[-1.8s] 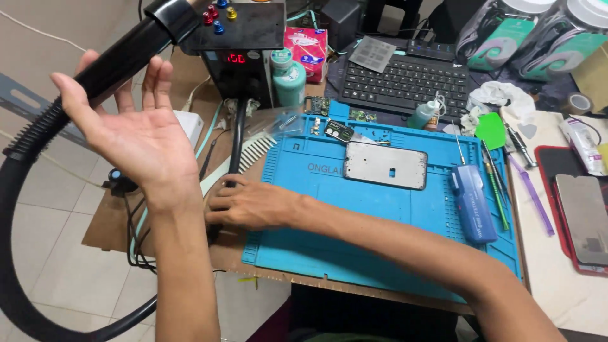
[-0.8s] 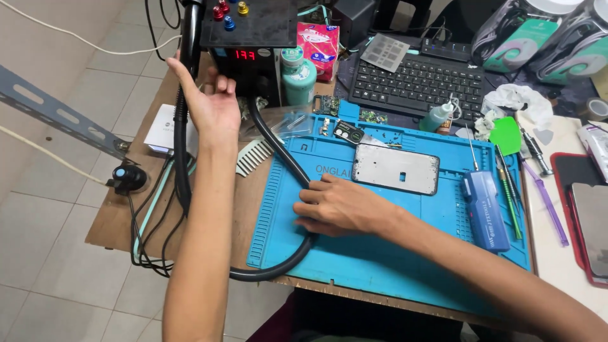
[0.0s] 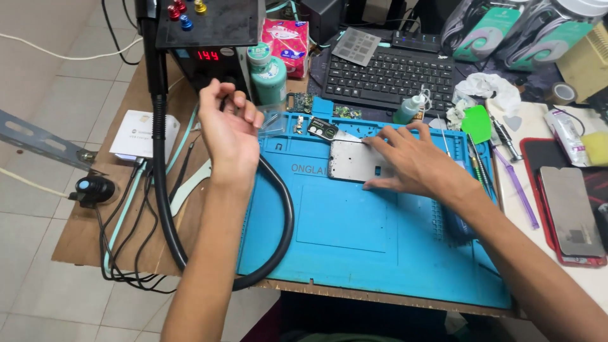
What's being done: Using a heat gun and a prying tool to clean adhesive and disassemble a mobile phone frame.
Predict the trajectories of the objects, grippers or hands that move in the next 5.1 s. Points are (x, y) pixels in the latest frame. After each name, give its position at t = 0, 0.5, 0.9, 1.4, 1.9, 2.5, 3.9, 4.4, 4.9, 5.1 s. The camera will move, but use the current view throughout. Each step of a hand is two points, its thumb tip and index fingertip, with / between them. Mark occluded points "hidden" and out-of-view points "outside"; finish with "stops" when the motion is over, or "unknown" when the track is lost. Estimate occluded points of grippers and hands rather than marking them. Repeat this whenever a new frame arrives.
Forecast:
silver phone frame with black rim: (369, 161) (370, 181) (411, 145) (398, 124) (404, 101) (412, 96) (423, 101) (426, 105) stops
blue electric glue remover tool: (454, 211) (454, 211) (458, 203) (462, 192) (482, 172) (479, 183) stops
left hand: (215, 79)/(230, 90) (402, 158)/(377, 133) (451, 177)/(430, 108) (404, 98)/(420, 86) (387, 50)/(425, 74) (400, 52)/(435, 78) (418, 63)/(443, 96) (423, 67)/(446, 98) (418, 62)/(446, 98) (423, 64)/(448, 96)
right hand: (366, 185)/(370, 147) (390, 191)/(385, 161) (397, 179)/(414, 127) (440, 184)/(466, 150) (467, 169)/(463, 142) (461, 194)/(458, 159) stops

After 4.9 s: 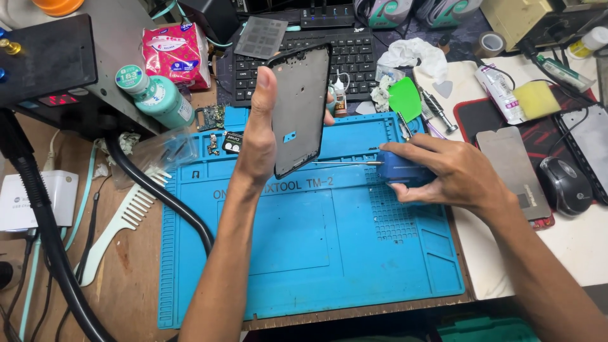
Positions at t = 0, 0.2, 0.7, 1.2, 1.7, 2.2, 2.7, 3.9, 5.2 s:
silver phone frame with black rim: (299, 110) (300, 111) (304, 113) (292, 106) (299, 107) (300, 108) (302, 108) (284, 118) (285, 120)
blue electric glue remover tool: (409, 167) (408, 167) (407, 169) (402, 169) (398, 171) (398, 172) (397, 174) (410, 161) (407, 166)
left hand: (263, 73)/(332, 96) (266, 76)/(333, 94) (269, 78)/(336, 97) (249, 69)/(321, 75) (262, 72)/(329, 84) (264, 73)/(332, 86) (266, 73)/(331, 85) (243, 64)/(283, 59) (247, 63)/(289, 58)
right hand: (395, 183)/(385, 147) (395, 183)/(385, 146) (393, 184)/(383, 147) (388, 185)/(378, 148) (386, 184)/(373, 150) (385, 187)/(373, 151) (384, 190)/(371, 153) (395, 178)/(388, 140) (394, 183)/(383, 145)

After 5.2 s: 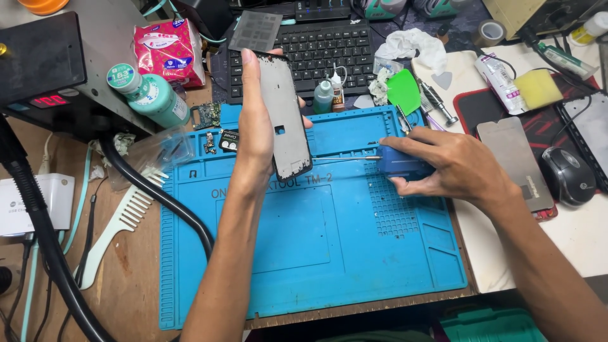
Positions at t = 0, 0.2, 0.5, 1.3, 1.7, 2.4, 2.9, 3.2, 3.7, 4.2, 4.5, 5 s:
silver phone frame with black rim: (283, 116) (279, 114) (279, 115) (279, 114) (279, 114) (278, 113) (277, 111) (277, 110) (274, 108) (272, 105) (277, 109) (268, 105)
left hand: (243, 58)/(287, 52) (239, 56)/(286, 50) (239, 57)/(285, 50) (239, 54)/(286, 49) (240, 55)/(287, 48) (236, 52)/(283, 46) (232, 53)/(280, 42) (230, 50)/(278, 38) (224, 55)/(270, 32) (216, 61)/(260, 26) (225, 63)/(267, 30) (202, 73)/(247, 28)

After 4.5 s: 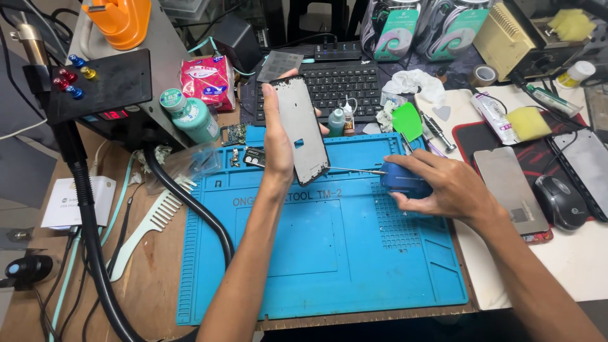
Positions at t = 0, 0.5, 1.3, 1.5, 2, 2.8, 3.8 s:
left hand: (262, 92)/(295, 69) (244, 99)/(280, 67) (240, 102)/(275, 66) (241, 102)/(274, 66) (243, 99)/(279, 66) (247, 102)/(278, 68) (261, 100)/(283, 64)

